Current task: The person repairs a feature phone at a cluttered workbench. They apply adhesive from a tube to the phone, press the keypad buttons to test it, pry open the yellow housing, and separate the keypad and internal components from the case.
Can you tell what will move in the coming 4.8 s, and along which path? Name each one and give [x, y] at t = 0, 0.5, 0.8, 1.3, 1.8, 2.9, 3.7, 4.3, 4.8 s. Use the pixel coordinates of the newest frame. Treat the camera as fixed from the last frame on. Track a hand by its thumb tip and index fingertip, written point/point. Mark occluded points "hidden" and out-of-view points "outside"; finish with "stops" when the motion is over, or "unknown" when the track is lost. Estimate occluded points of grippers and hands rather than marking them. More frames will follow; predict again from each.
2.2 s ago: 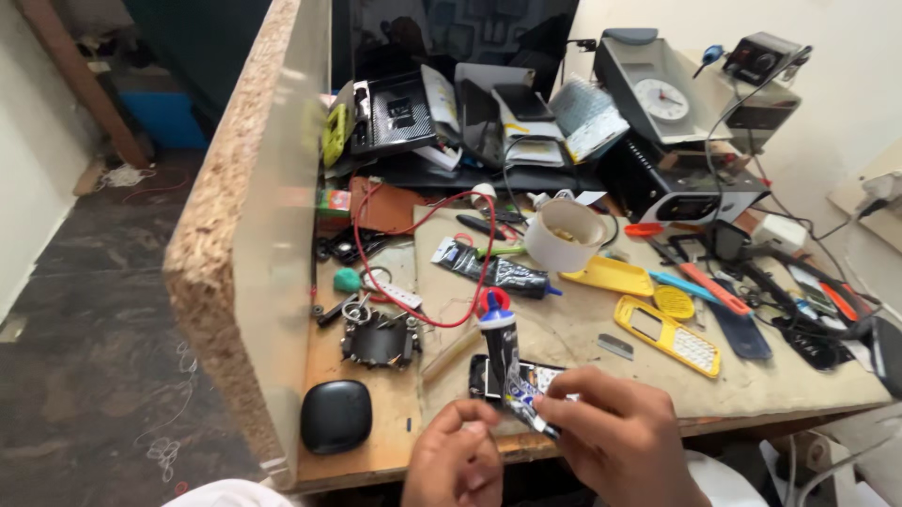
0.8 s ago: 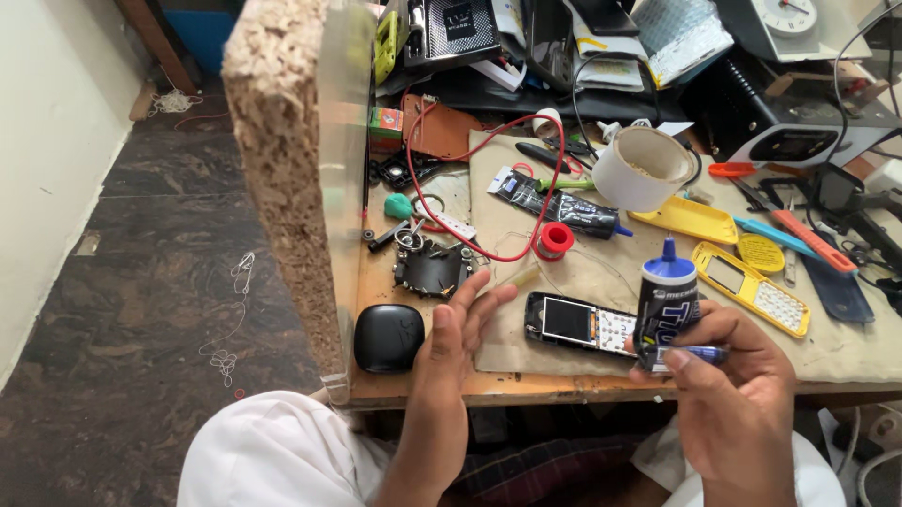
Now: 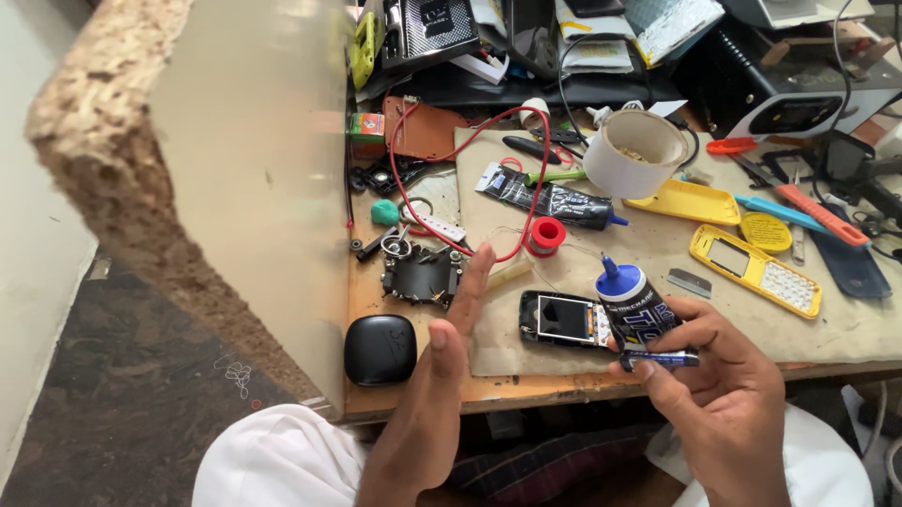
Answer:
black adhesive tube with blue nozzle and rolled end: [636, 313] [629, 314] [629, 325] [560, 402] [527, 424] [462, 381] [456, 379] [457, 376] [458, 370]
left hand: [433, 321]/[480, 255] [533, 332]/[536, 256] [495, 291]/[507, 236] [541, 415]/[540, 384] [509, 443]/[519, 421] [460, 412]/[468, 400] [455, 406]/[456, 394] [456, 407]/[459, 394] [455, 403]/[454, 384]
right hand: [642, 363]/[655, 349] [634, 368]/[649, 348] [637, 378]/[651, 363] [573, 452]/[596, 446] [559, 459]/[570, 451] [613, 376]/[628, 324] [624, 380]/[636, 316] stops

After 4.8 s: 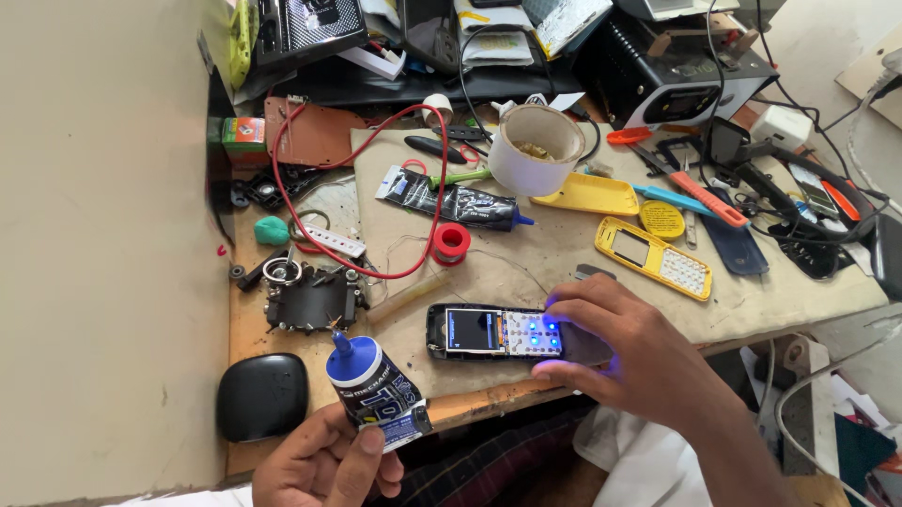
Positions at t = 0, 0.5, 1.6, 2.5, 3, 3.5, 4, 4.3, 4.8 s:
black adhesive tube with blue nozzle and rolled end: [376, 392] [432, 425] [478, 445] [516, 442] [553, 390] [532, 447] [544, 461] [545, 453] [576, 418]
left hand: [374, 429]/[373, 406] [436, 473]/[428, 420] [475, 473]/[483, 457] [524, 481]/[535, 464] [469, 444]/[472, 431] [551, 475]/[523, 384] [561, 470]/[535, 427] [564, 456]/[533, 412] [480, 442]/[474, 393]
right hand: [544, 377]/[552, 316] [470, 492]/[476, 442] outside/[516, 488] [546, 493]/[523, 413] [583, 412]/[554, 376] [570, 450]/[533, 442] [581, 456]/[541, 455] [583, 451]/[536, 443] [608, 459]/[571, 386]

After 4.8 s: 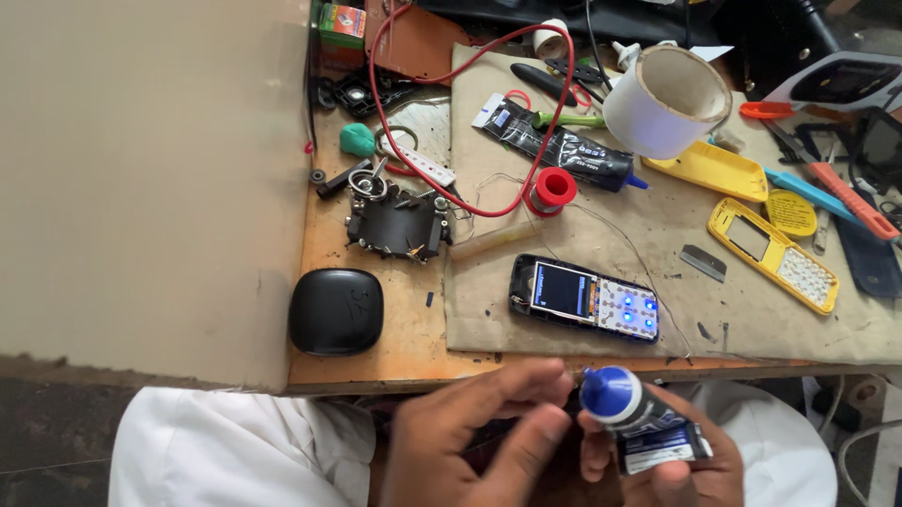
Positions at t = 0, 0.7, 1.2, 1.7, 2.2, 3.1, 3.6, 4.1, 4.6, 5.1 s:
black adhesive tube with blue nozzle and rolled end: [643, 415] [784, 304] [754, 322] [750, 318] [755, 325] [699, 206] [713, 244] [729, 314] [658, 400] [580, 411]
left hand: [555, 420]/[551, 367] [476, 333]/[468, 309] [440, 367]/[433, 350] [435, 379]/[425, 366] [439, 373]/[425, 362] [444, 333]/[436, 333] [447, 328]/[440, 326] [463, 333]/[454, 326] [455, 350]/[467, 349] [467, 355]/[482, 356]
right hand: [677, 467]/[638, 381] [839, 342]/[792, 295] [809, 362]/[775, 326] [805, 355]/[779, 329] [813, 361]/[781, 336] [676, 274]/[720, 210] [693, 310]/[730, 247] [764, 347]/[749, 296] [653, 382]/[626, 366] [647, 408]/[620, 398]

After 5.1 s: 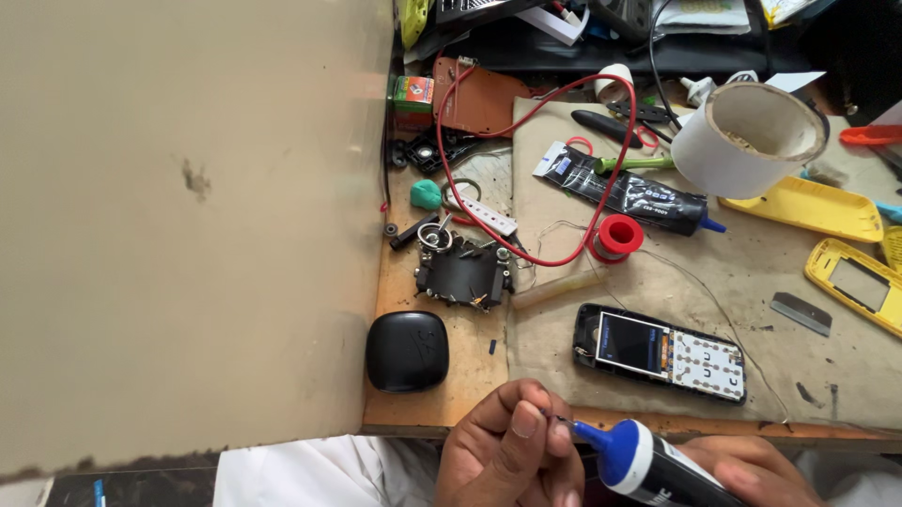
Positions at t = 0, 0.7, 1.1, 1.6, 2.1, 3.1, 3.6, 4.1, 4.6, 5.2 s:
black adhesive tube with blue nozzle and rolled end: [662, 472] [659, 469] [722, 455] [805, 260] [802, 268] stops
tiny black phone component: [547, 414] [553, 412] [552, 408] hidden hidden hidden [603, 436] [634, 456] [630, 457] [697, 398]
left hand: [530, 409]/[545, 410] [537, 411]/[552, 404] [536, 408]/[552, 400] [524, 403]/[546, 401] [566, 429]/[576, 426] [602, 443]/[621, 442] [582, 434]/[608, 405] [618, 463]/[613, 407] [620, 468]/[606, 409] [562, 438]/[541, 395]
right hand: [747, 475]/[712, 459] [732, 468]/[700, 456] [749, 441]/[712, 415] [789, 302]/[839, 252] [673, 460]/[682, 414] [626, 450]/[635, 427] [668, 435]/[676, 401] [668, 487]/[654, 461] [657, 482]/[648, 468] [792, 393]/[779, 385]

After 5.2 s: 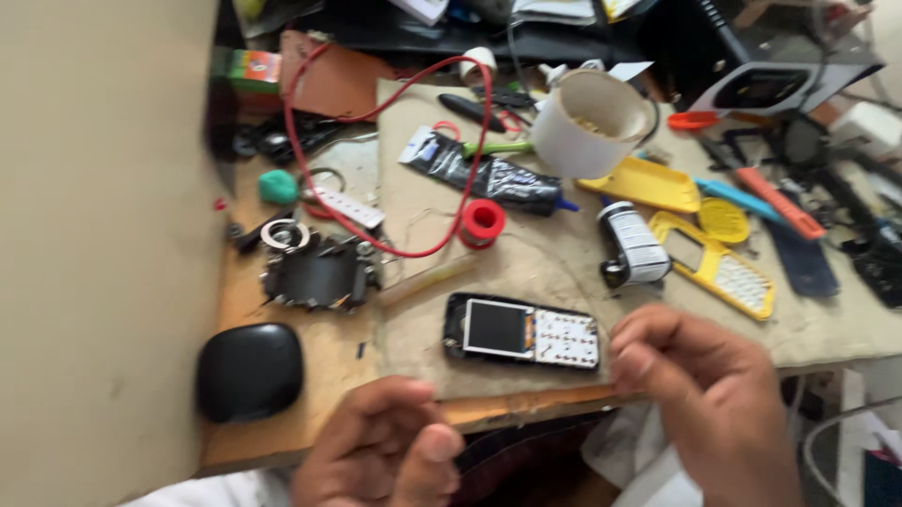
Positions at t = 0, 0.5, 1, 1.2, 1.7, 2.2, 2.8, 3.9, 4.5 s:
tiny black phone component: [556, 369] [596, 322] [592, 328] [593, 333] [595, 341] [595, 342] [599, 347] [600, 348] hidden
left hand: [440, 430]/[420, 389] [459, 381]/[411, 297] [476, 366]/[454, 265] [476, 359]/[457, 263] [479, 350]/[462, 262] [477, 349]/[457, 262] [475, 351]/[457, 265] [475, 350]/[457, 263] [453, 342]/[430, 330]
right hand: [627, 352]/[619, 347] [607, 323]/[604, 319] [605, 333]/[602, 319] [607, 336]/[599, 321] [620, 347]/[604, 330] [611, 349]/[607, 332] [634, 358]/[610, 345] [629, 351]/[616, 334] [745, 325]/[783, 262]

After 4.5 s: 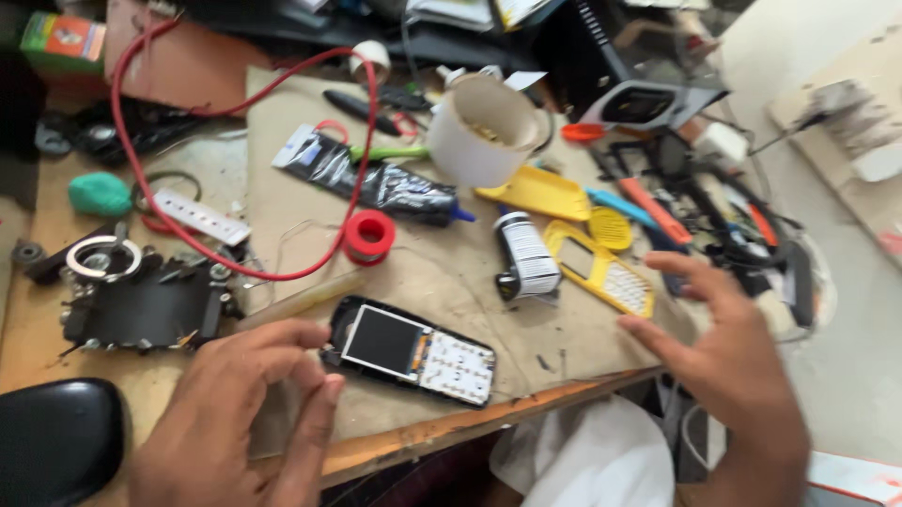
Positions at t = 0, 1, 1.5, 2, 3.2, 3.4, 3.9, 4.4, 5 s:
black feature phone body: [411, 352] [411, 352] hidden hidden [438, 398] [443, 395] [441, 381] [426, 417] [441, 411]
yellow phone front housing with keypad: [599, 270] [514, 400] [430, 377] [421, 357] [439, 382] [445, 380] [443, 368] [432, 397] [443, 398]
left hand: [338, 372]/[307, 362] outside/[370, 411] [420, 432]/[355, 289] [408, 400]/[351, 280] [410, 416]/[415, 346] [416, 413]/[415, 364] [419, 404]/[407, 357] [395, 448]/[389, 398] [415, 439]/[429, 394]
right hand: [628, 325]/[657, 266] [609, 419]/[577, 398] [487, 440]/[513, 320] [469, 422]/[482, 328] [494, 407]/[481, 361] [495, 398]/[482, 354] [485, 400]/[480, 349] [500, 423]/[487, 376] [492, 416]/[483, 367]

